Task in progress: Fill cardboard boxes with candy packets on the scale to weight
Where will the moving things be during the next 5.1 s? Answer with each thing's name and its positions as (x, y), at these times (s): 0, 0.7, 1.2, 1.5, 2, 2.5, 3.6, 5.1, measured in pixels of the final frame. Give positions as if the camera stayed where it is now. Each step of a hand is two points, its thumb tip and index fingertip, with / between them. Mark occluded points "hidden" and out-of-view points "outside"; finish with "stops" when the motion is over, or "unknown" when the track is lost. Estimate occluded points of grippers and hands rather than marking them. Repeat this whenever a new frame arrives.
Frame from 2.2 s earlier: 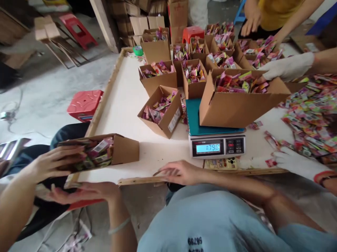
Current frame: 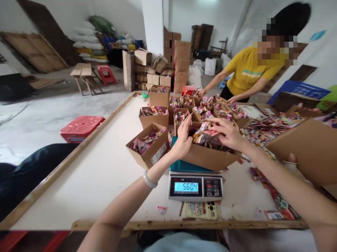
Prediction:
plain cardboard box of candy packets: (211, 148) (209, 144) (211, 145) (211, 145) (211, 145) (211, 145) (211, 145) (87, 185)
bunch of pink candy packets: (210, 129) (218, 118) hidden hidden hidden hidden hidden hidden
left hand: (189, 136)/(191, 117) (190, 127)/(196, 124) (188, 128)/(194, 119) (178, 129)/(186, 117) (177, 130)/(184, 117) (180, 135)/(185, 120) (191, 141)/(193, 120) (85, 209)/(73, 198)
right hand: (212, 131)/(203, 132) (227, 115)/(223, 115) unknown

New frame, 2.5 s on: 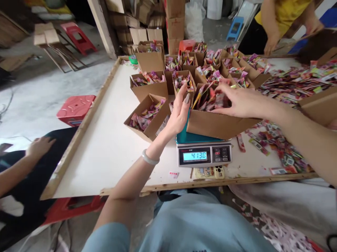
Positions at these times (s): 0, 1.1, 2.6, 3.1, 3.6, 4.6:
plain cardboard box of candy packets: (222, 112) (222, 112) (99, 163) (89, 163) stops
left hand: (185, 103)/(190, 82) (199, 110)/(199, 81) (104, 182)/(91, 174) (131, 172)/(94, 175) (167, 146)/(155, 138) (150, 149)/(137, 144)

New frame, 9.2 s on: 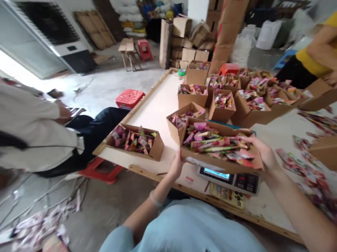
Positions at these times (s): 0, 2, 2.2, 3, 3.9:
labelled cardboard box of candy packets: (221, 147) (142, 138) (140, 131) (138, 128) (138, 128)
plain cardboard box of candy packets: hidden (274, 132) (274, 132) hidden (244, 130)
long pink and green candy packets: hidden hidden hidden (266, 101) outside
right hand: (238, 137)/(233, 133) (139, 147)/(156, 138) (147, 159)/(150, 148) (265, 117)/(269, 99) outside

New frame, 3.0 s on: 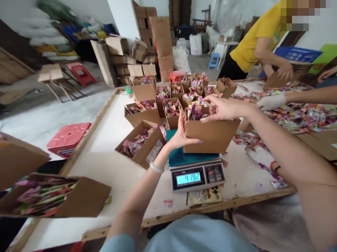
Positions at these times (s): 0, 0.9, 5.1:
plain cardboard box of candy packets: hidden (198, 133) (85, 163)
long pink and green candy packets: (197, 109) (237, 76) hidden
right hand: (201, 122)/(200, 105) (241, 67)/(243, 66) (185, 172)/(187, 167)

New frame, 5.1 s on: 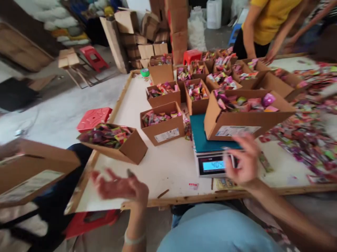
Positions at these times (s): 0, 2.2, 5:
right hand: (225, 157)/(226, 151) outside unknown

